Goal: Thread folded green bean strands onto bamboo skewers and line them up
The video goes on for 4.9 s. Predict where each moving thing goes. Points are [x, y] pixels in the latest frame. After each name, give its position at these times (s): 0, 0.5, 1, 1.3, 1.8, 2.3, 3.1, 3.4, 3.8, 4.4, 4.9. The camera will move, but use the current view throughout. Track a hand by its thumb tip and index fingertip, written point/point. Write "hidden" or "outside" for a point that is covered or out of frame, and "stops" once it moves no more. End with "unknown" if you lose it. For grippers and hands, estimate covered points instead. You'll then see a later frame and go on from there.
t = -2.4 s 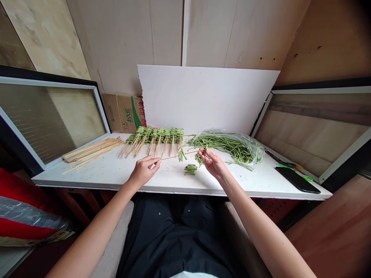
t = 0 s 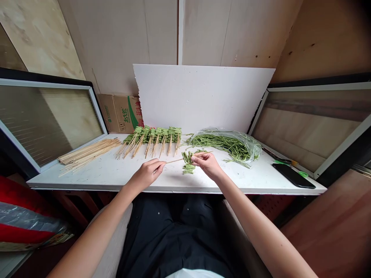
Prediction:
bamboo skewer with green bean pieces: [176, 161] [173, 159] [171, 155] [171, 155] [172, 154] [173, 155] [173, 155] [173, 155] [173, 155] stops
short green bean piece: [190, 157] [188, 156] [181, 152] [180, 152] [181, 152] [182, 152] [181, 152] [180, 152] [180, 152] [182, 152] [184, 152]
short green bean piece: hidden hidden hidden [192, 166] [202, 148] [202, 149] [202, 147] stops
left hand: [163, 166]/[168, 166] [161, 164]/[165, 166] [156, 161]/[159, 163] [156, 161]/[158, 162] [155, 161]/[158, 159] [156, 161]/[160, 159] [156, 161]/[160, 159] [155, 162]/[159, 160] [155, 162]/[160, 160] [156, 162]/[161, 159] [157, 163]/[163, 160]
right hand: [191, 158]/[192, 157] [191, 160]/[189, 158] [194, 166]/[190, 169] [192, 166]/[190, 167] [203, 148]/[201, 148] [201, 151]/[201, 148] [202, 150]/[201, 146] [202, 150]/[201, 146] [202, 150]/[201, 148] [202, 149]/[201, 148] [203, 146]/[202, 149]

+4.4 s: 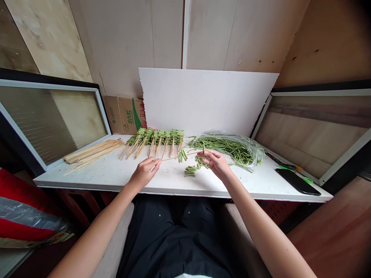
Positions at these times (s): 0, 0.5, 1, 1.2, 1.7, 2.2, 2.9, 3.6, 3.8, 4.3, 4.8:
short green bean piece: [203, 150] [205, 148] [204, 151] [203, 151] [193, 154] [189, 155] stops
short green bean piece: hidden hidden hidden hidden hidden [195, 169] [201, 151] stops
right hand: [205, 152]/[204, 151] [206, 149]/[205, 152] [204, 151]/[202, 153] [204, 151]/[202, 154] [197, 155]/[194, 155] [195, 170]/[192, 169] [202, 156]/[202, 152] [204, 153]/[201, 153] stops

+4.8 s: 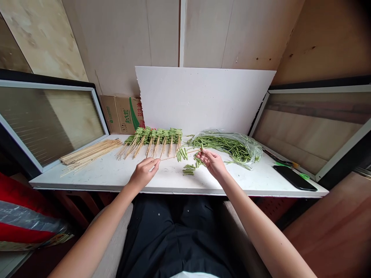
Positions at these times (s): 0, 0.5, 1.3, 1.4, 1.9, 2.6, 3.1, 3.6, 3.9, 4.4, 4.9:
bamboo skewer with green bean pieces: [175, 157] [175, 158] [177, 159] [177, 159] [181, 158] [178, 160] [178, 159] [175, 159] [173, 160] [168, 158] [167, 157]
short green bean piece: [202, 150] [202, 151] [202, 149] [201, 148] [206, 146] [202, 148] [202, 148] [194, 152] [191, 154] [185, 152] [182, 152]
left hand: [157, 164]/[162, 161] [158, 164]/[163, 162] [162, 167]/[165, 168] [163, 168]/[165, 169] [166, 169]/[168, 168] [156, 172]/[165, 172] [162, 166]/[164, 168] [159, 166]/[165, 168] [157, 165]/[164, 166] [155, 164]/[160, 165] [153, 163]/[158, 165]
right hand: [203, 149]/[201, 152] [202, 150]/[201, 154] [203, 149]/[200, 149] [202, 149]/[200, 149] [206, 145]/[204, 147] [203, 147]/[201, 150] [203, 147]/[202, 149] [194, 153]/[193, 156] [192, 154]/[193, 158] [193, 156]/[190, 158] [192, 164]/[191, 166]

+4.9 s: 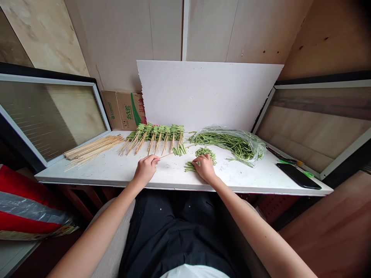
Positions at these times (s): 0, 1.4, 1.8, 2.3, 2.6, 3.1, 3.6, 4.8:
short green bean piece: [194, 164] [200, 148] [200, 147] [201, 147] [201, 146] [201, 145] [192, 149] [184, 147]
right hand: [194, 161]/[193, 163] [201, 149]/[200, 149] [201, 149]/[200, 148] [203, 146]/[200, 148] [203, 146]/[201, 146] [202, 147]/[201, 146] [194, 151]/[193, 151] [193, 162]/[192, 161]

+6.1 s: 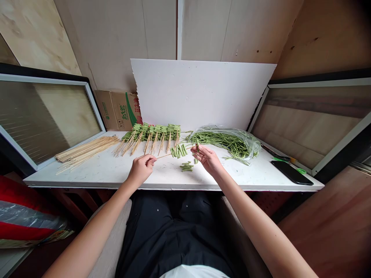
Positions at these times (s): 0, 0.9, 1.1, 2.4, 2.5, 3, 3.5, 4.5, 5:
short green bean piece: [197, 147] [195, 147] [195, 148] [191, 147] [189, 147] [184, 145] [181, 147] stops
right hand: [199, 146]/[196, 146] [196, 149]/[195, 148] [196, 148]/[194, 148] [192, 149]/[191, 149] [190, 150]/[190, 150] [189, 155]/[187, 153] [188, 164]/[186, 163] [194, 160]/[189, 161] [202, 154]/[198, 154]

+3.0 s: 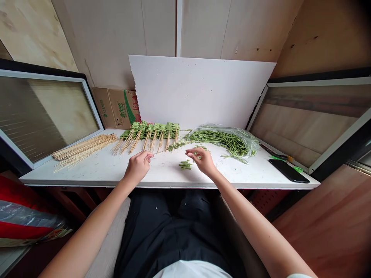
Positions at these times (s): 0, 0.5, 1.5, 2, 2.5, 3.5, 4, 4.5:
short green bean piece: hidden hidden hidden hidden [198, 154] [187, 154] [195, 148] [193, 149]
right hand: [188, 153]/[186, 152] [187, 163]/[185, 162] [193, 158]/[188, 159] [201, 153]/[197, 152] [199, 154]/[195, 154] [189, 154]/[185, 155] [196, 148]/[195, 149] [194, 149]/[193, 149]

